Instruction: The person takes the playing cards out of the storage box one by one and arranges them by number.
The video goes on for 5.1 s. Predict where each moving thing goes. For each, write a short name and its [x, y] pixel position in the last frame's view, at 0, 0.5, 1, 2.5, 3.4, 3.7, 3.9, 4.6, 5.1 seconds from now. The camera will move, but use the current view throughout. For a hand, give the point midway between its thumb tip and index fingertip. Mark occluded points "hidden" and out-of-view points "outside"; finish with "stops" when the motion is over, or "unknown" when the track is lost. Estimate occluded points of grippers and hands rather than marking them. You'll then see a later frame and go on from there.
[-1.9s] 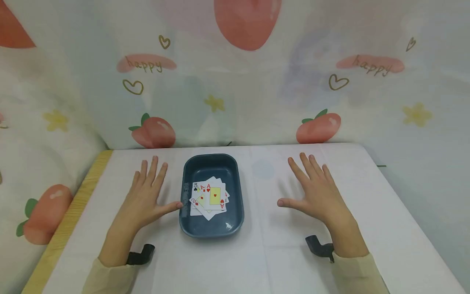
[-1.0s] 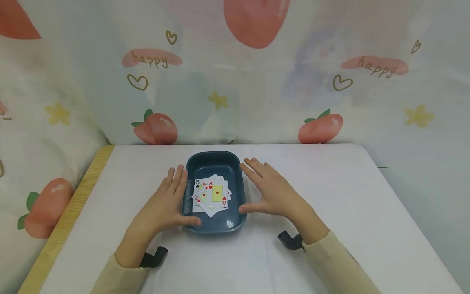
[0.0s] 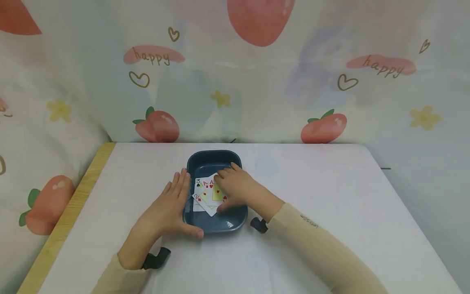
ace of hearts card: [217, 192] [216, 196] [215, 195] [236, 169] [252, 155] [257, 155] [259, 156] stops
right hand: [224, 193] [223, 198] [223, 195] [244, 169] [259, 155] [264, 155] [266, 155] [266, 159] [266, 159]

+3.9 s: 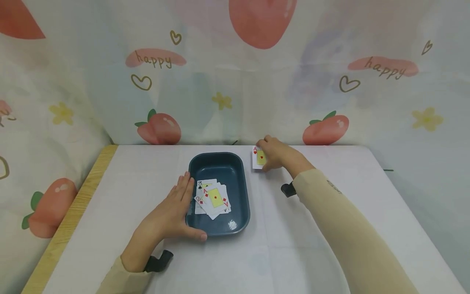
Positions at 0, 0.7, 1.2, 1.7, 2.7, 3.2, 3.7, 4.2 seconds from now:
right hand: [268, 157] [268, 161] [268, 161] [263, 159] [228, 184] [222, 196] [222, 199] [221, 201]

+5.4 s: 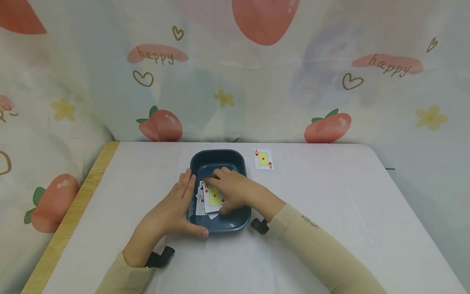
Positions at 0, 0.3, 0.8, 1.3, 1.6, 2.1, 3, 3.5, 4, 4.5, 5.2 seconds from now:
ace of diamonds card: [214, 195] [218, 189] [232, 177] [249, 168] [257, 163] [271, 157] [286, 157] stops
right hand: [220, 196] [224, 190] [239, 177] [256, 169] [264, 163] [278, 157] [291, 157] [291, 160] [290, 160] [270, 166] [233, 191]

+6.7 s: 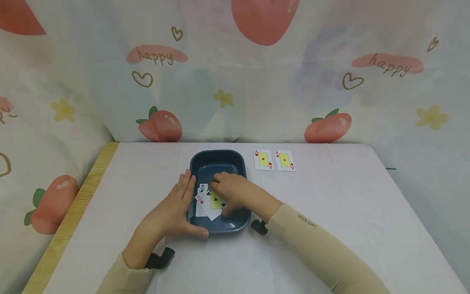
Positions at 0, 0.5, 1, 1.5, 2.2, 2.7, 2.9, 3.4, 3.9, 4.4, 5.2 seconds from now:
ace of clubs card: [216, 200] [215, 198] [226, 191] [247, 181] [273, 168] [286, 163] [292, 161] [307, 159] stops
right hand: [223, 200] [222, 199] [233, 192] [253, 182] [279, 168] [291, 164] [298, 162] [311, 161] [313, 164] [308, 162] [252, 170]

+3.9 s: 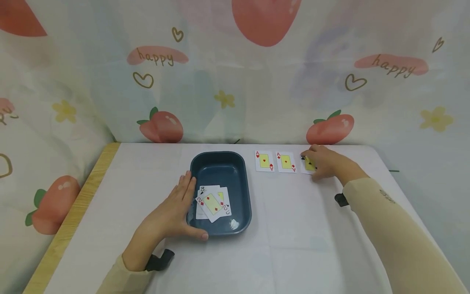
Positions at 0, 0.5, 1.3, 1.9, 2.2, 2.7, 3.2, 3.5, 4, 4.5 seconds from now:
right hand: [315, 165] [310, 164] [252, 172] [225, 195] [220, 202] [217, 208] [217, 211] [217, 211] [215, 205] [225, 198]

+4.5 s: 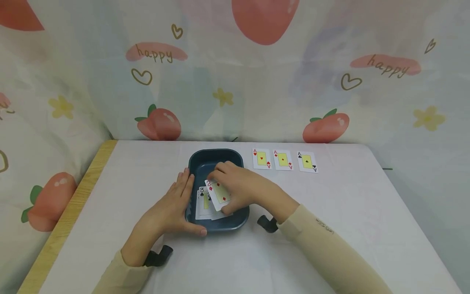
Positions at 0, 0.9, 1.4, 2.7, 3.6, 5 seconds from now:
two of diamonds card: [219, 194] [252, 178] [266, 180] [266, 184] stops
right hand: [223, 195] [255, 180] [269, 180] [269, 184] [248, 178] [223, 204]

